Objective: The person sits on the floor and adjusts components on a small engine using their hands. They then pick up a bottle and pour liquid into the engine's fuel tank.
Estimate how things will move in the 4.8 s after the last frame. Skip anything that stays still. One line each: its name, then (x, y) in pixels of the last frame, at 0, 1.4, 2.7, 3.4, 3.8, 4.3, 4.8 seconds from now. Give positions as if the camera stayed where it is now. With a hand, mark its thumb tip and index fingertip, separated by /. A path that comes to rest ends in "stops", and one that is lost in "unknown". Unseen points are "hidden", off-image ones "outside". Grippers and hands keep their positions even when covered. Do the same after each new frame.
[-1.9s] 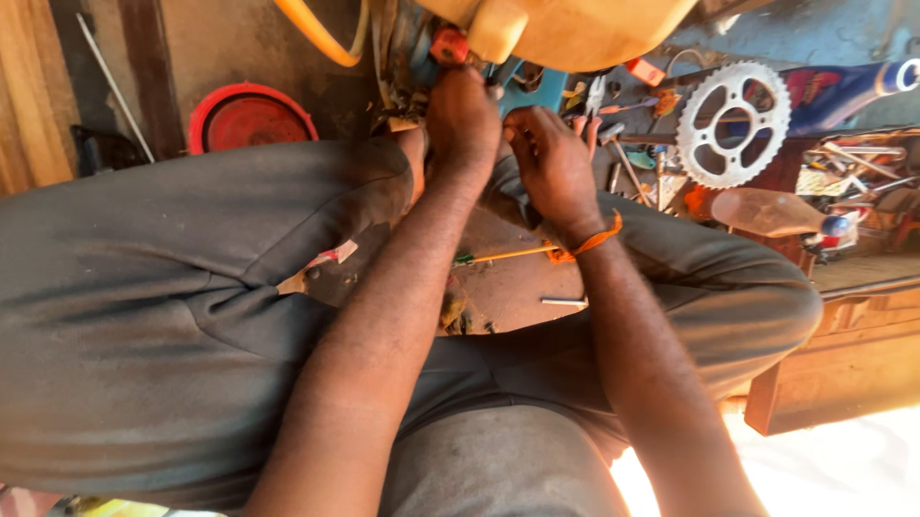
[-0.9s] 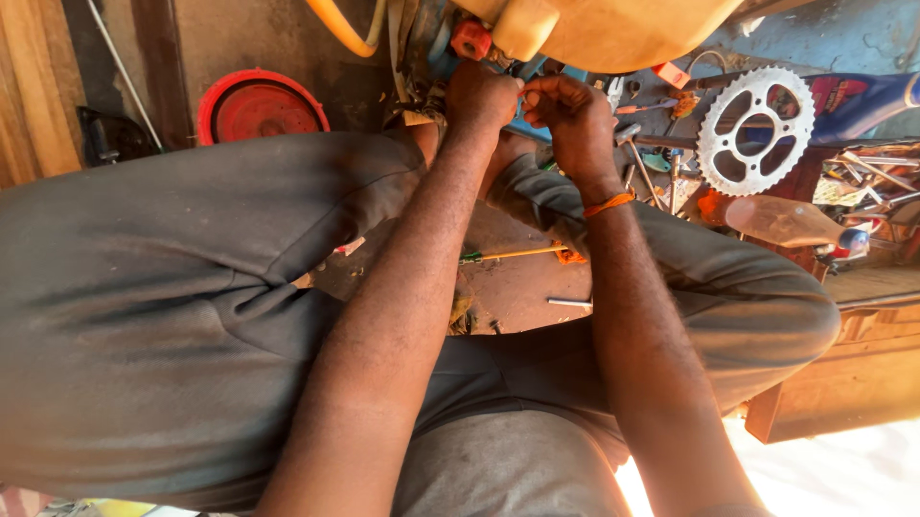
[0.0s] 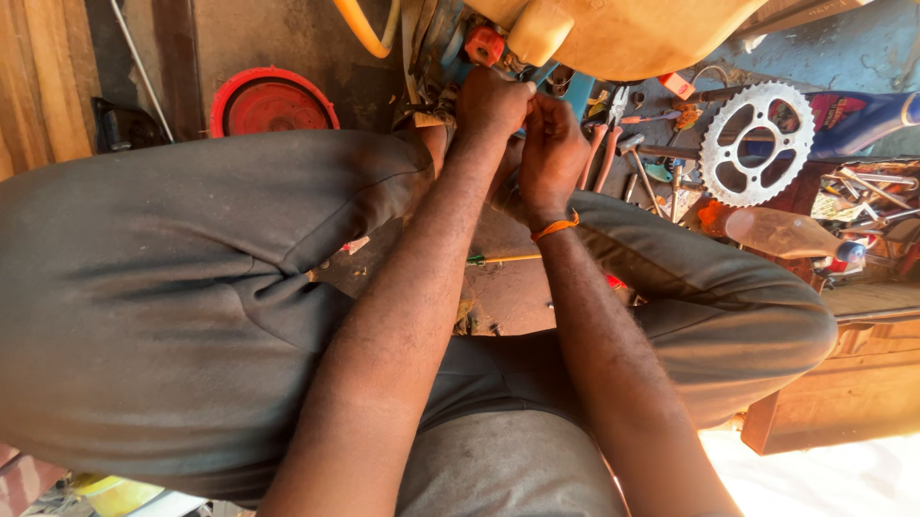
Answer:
thin black engine wires: (530, 92) (531, 94) (532, 97) (535, 96) (536, 95) (544, 106) (535, 102)
left hand: (537, 81)/(524, 95) (537, 82)/(525, 90) (536, 99)/(522, 107) (543, 71)/(523, 99) (533, 109)/(530, 86) (527, 112)/(533, 89) (535, 111)/(523, 104)
right hand: (533, 109)/(535, 103) (541, 91)/(538, 90) (546, 100)/(535, 106) (541, 98)/(528, 108) (545, 94)/(533, 107) (547, 99)/(542, 116) (539, 106)/(523, 105)

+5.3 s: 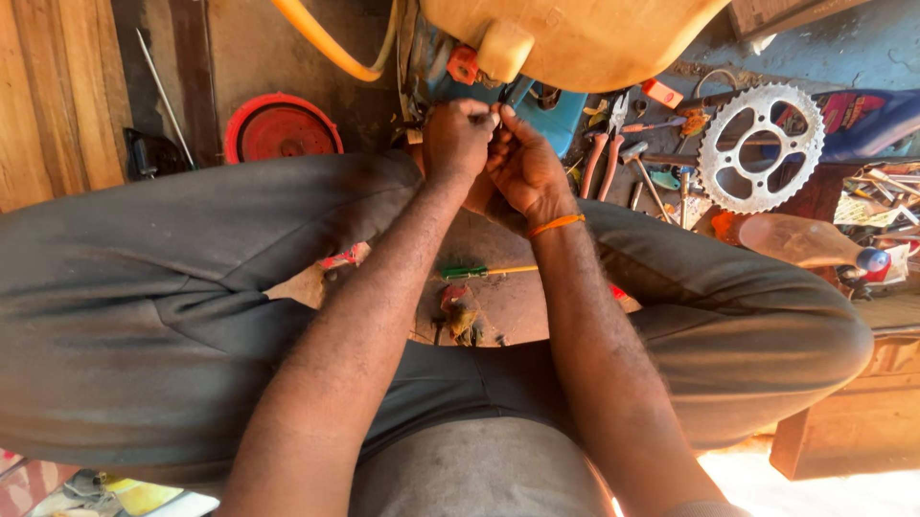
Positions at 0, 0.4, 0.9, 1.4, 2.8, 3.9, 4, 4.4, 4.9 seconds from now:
left hand: (496, 114)/(490, 116) (496, 115)/(491, 125) (499, 111)/(482, 122) (514, 107)/(511, 115) (483, 124)/(495, 106) (488, 112)/(490, 136) (480, 95)/(473, 98) (488, 126)/(496, 108) (489, 104)/(478, 113)

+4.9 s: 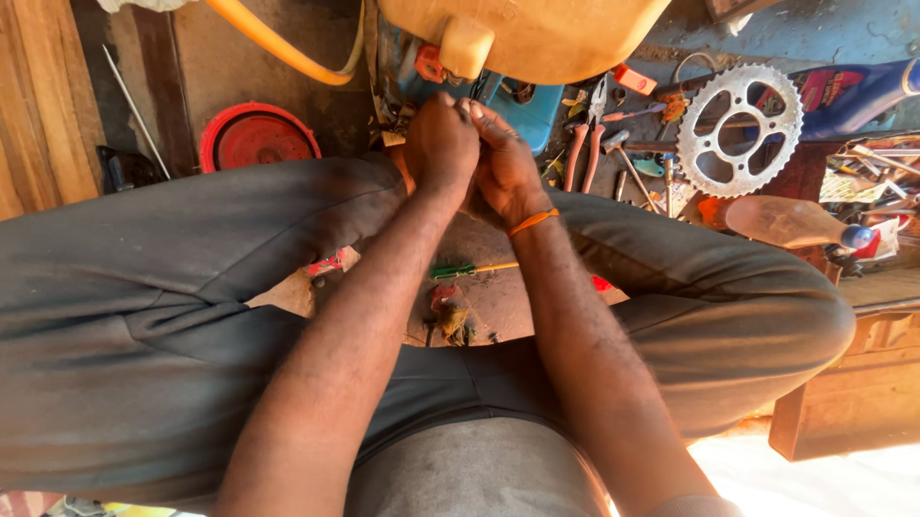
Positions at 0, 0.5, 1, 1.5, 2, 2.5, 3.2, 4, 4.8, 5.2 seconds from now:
left hand: (465, 101)/(455, 111) (485, 114)/(468, 116) (462, 92)/(458, 91) (462, 96)/(465, 85) (465, 94)/(463, 85) (465, 85)/(460, 84) (493, 120)/(499, 96) (505, 106)/(504, 91) (516, 130)/(520, 110) (508, 130)/(505, 114)
right hand: (481, 115)/(469, 109) (506, 82)/(502, 84) (527, 82)/(527, 94) (497, 81)/(489, 81) (506, 86)/(509, 91) (505, 81)/(503, 74) (528, 108)/(529, 111) (544, 84)/(542, 91) (724, 374)/(790, 340) (702, 458)/(646, 385)

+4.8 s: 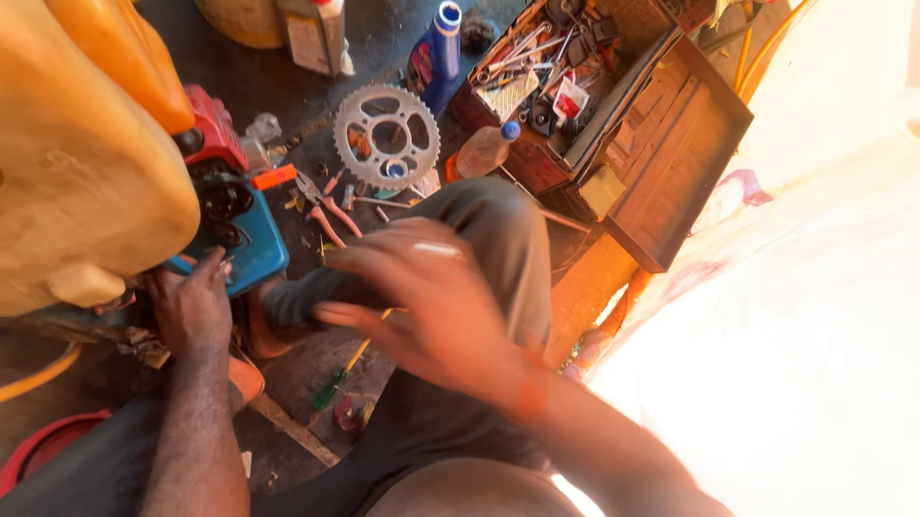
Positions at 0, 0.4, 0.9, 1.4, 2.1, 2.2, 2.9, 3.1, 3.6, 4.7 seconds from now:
yellow stick with orange and red tassel: (362, 349) (362, 349) (362, 349) (423, 273) (474, 229) (468, 226) (468, 226) (468, 226) (468, 226) hidden
left hand: (230, 268)/(220, 254) (227, 272)/(217, 263) (230, 268)/(222, 268) (227, 271)/(218, 269) (25, 62)/(2, 89) unknown
right hand: (352, 327)/(362, 272) (506, 356)/(461, 339) (442, 306)/(436, 301) (359, 312)/(352, 278) (438, 310)/(427, 290) (445, 356)/(432, 342) (479, 261)/(480, 250) (532, 156)/(534, 153) (504, 99)/(512, 98) (320, 301)/(305, 288)

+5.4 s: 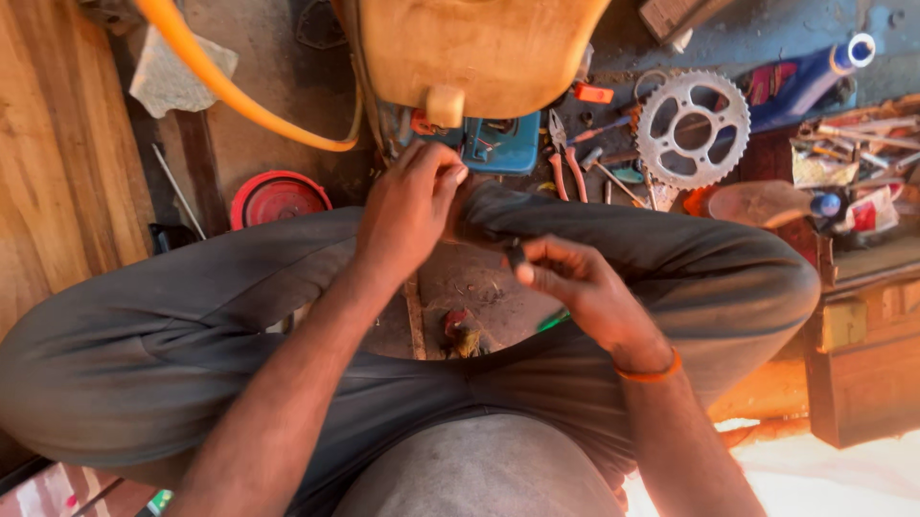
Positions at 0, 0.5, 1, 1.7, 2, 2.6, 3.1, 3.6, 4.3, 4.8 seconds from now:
black electrical tape roll: (516, 256) (522, 244) (532, 194) (495, 162) (491, 157) (491, 152) (496, 156) (497, 153) (499, 149) (499, 139)
thin black engine wires: hidden (465, 153) hidden hidden hidden (484, 134) (491, 133) (492, 134) (494, 136) hidden
left hand: (479, 180)/(468, 178) (516, 226)/(509, 225) (477, 157)/(486, 136) (471, 148)/(482, 120) (477, 146)/(478, 121) (480, 143)/(467, 125) (487, 134)/(462, 124) (494, 133)/(469, 115) (489, 130)/(470, 121) (493, 129)/(471, 108)
right hand: (519, 275)/(514, 268) (525, 259)/(517, 254) (537, 190)/(526, 199) (496, 142)/(486, 153) (497, 137)/(486, 147) (494, 136)/(482, 144) (498, 145)/(487, 143) (501, 152)/(492, 151) (512, 139)/(500, 145) (501, 121)/(500, 126)

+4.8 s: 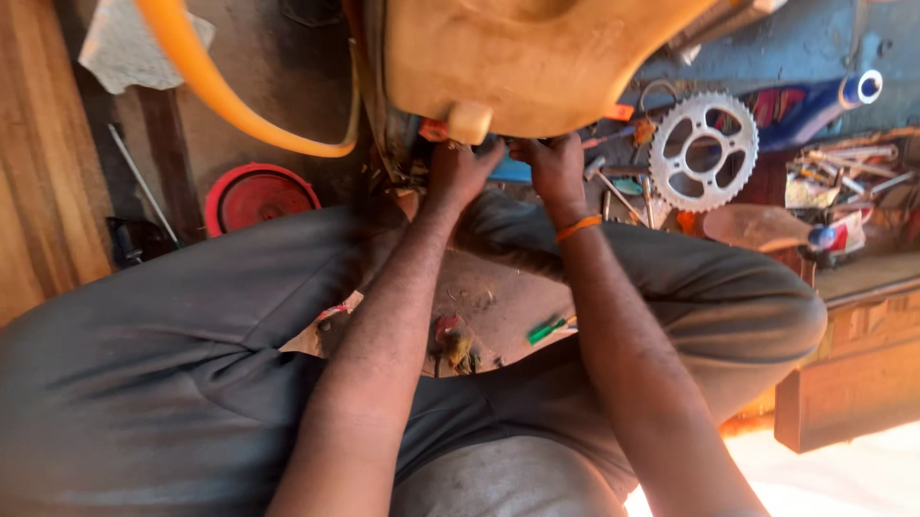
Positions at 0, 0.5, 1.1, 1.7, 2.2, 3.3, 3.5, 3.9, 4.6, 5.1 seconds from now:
black electrical tape roll: (515, 146) hidden hidden (523, 152) (514, 147) (513, 153) (507, 161) (502, 169) hidden hidden
right hand: (519, 128)/(516, 132) (530, 138)/(519, 139) (524, 141)/(511, 132) (508, 150)/(514, 135) (507, 140)/(512, 135) (506, 149)/(512, 142) (503, 157)/(506, 161) (500, 160)/(499, 170) (523, 143)/(531, 141) (517, 150)/(521, 138)

